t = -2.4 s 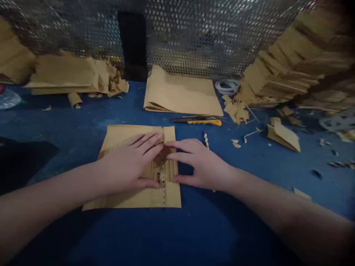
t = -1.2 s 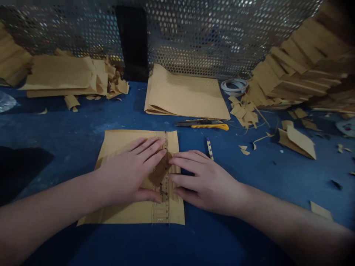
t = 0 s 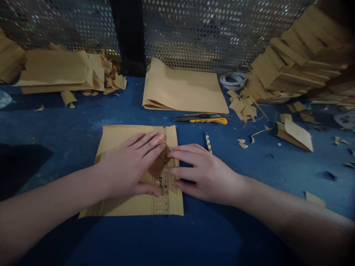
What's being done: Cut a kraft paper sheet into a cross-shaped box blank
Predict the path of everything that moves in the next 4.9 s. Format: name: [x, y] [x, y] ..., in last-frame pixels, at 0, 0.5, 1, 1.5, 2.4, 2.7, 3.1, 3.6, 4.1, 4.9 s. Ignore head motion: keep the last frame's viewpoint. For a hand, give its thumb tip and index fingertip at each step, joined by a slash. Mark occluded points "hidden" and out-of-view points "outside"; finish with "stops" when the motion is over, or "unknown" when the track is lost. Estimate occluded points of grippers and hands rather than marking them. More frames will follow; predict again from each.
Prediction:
left hand: [165, 198]/[164, 145] [165, 198]/[163, 145] [165, 199]/[164, 145] [165, 199]/[164, 145] [164, 200]/[161, 140] [159, 189]/[164, 150] [156, 177]/[163, 154] [157, 176]/[163, 154] [158, 176]/[163, 156] [157, 174]/[163, 152]
right hand: [174, 177]/[170, 175] [173, 177]/[170, 175] [174, 177]/[169, 176] [173, 176]/[170, 175] [183, 149]/[186, 146] [174, 148]/[179, 142] [164, 134]/[168, 127] [163, 137]/[169, 131] [162, 159]/[168, 153] outside

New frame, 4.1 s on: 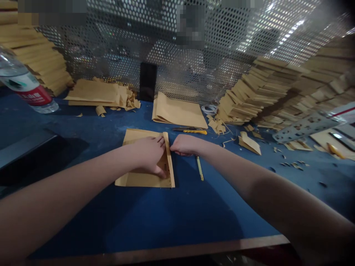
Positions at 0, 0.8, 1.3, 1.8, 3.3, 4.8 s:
clear plastic ruler: [166, 162] [165, 161] [160, 193] [193, 207] [167, 162] [164, 162]
yellow utility knife: [191, 131] [191, 131] [191, 131] [191, 131] [191, 131] [196, 123]
left hand: [164, 165]/[167, 153] [163, 164]/[167, 151] [160, 161]/[162, 151] [159, 154]/[164, 143] [162, 160]/[164, 151] [161, 169]/[165, 152]
right hand: [167, 154]/[169, 152] [169, 213]/[179, 217] [163, 262]/[162, 227] [237, 225]/[225, 221] [167, 175]/[164, 163] [191, 132]/[193, 127]

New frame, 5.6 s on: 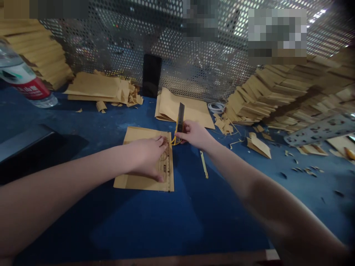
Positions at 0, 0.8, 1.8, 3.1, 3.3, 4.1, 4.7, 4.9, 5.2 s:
kraft paper sheet: [146, 159] [147, 159] [146, 159] [151, 159] [154, 158] stops
clear plastic ruler: [165, 163] [165, 163] [155, 162] [152, 166] [154, 165] [164, 163] stops
left hand: [161, 169]/[166, 153] [160, 168]/[165, 153] [151, 171]/[158, 153] [144, 183]/[156, 149] [148, 183]/[158, 147] [160, 186]/[164, 147] stops
right hand: [171, 131]/[172, 129] [172, 138]/[172, 135] [176, 128]/[179, 121] [182, 183]/[175, 177] [178, 169]/[180, 168] [179, 165]/[171, 163] stops

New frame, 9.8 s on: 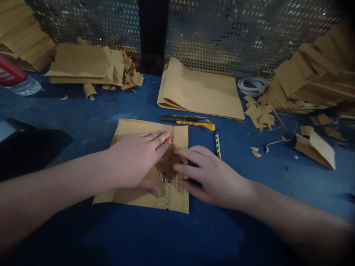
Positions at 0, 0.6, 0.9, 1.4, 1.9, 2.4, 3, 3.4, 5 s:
kraft paper sheet: [148, 164] [148, 164] [145, 165] [144, 164] [145, 163] [141, 163] stops
left hand: [158, 195]/[167, 141] [158, 195]/[170, 143] [162, 177]/[171, 150] [165, 173]/[172, 151] [160, 173]/[165, 154] [158, 173]/[161, 156] [164, 168]/[169, 151] [163, 169]/[171, 150] [162, 151]/[170, 134]
right hand: [182, 176]/[173, 170] [183, 165]/[176, 159] [183, 148]/[187, 141] [172, 138]/[178, 134] [169, 133]/[176, 128] [170, 151]/[176, 148] [166, 199]/[174, 190] outside unknown

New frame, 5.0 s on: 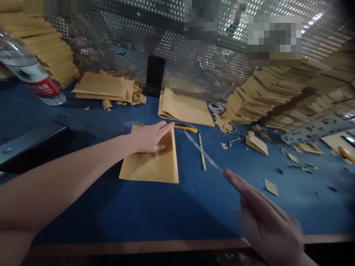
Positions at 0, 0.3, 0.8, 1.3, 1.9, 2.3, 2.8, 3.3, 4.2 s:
clear plastic ruler: hidden [184, 149] [171, 153] [168, 159] [170, 159] [168, 160] stops
left hand: [165, 146]/[170, 134] [167, 149]/[174, 137] [166, 152]/[171, 145] [166, 161]/[169, 148] [165, 174]/[165, 148] [163, 172]/[164, 148] [161, 174]/[167, 145] [163, 176]/[167, 144] [165, 181]/[166, 141]

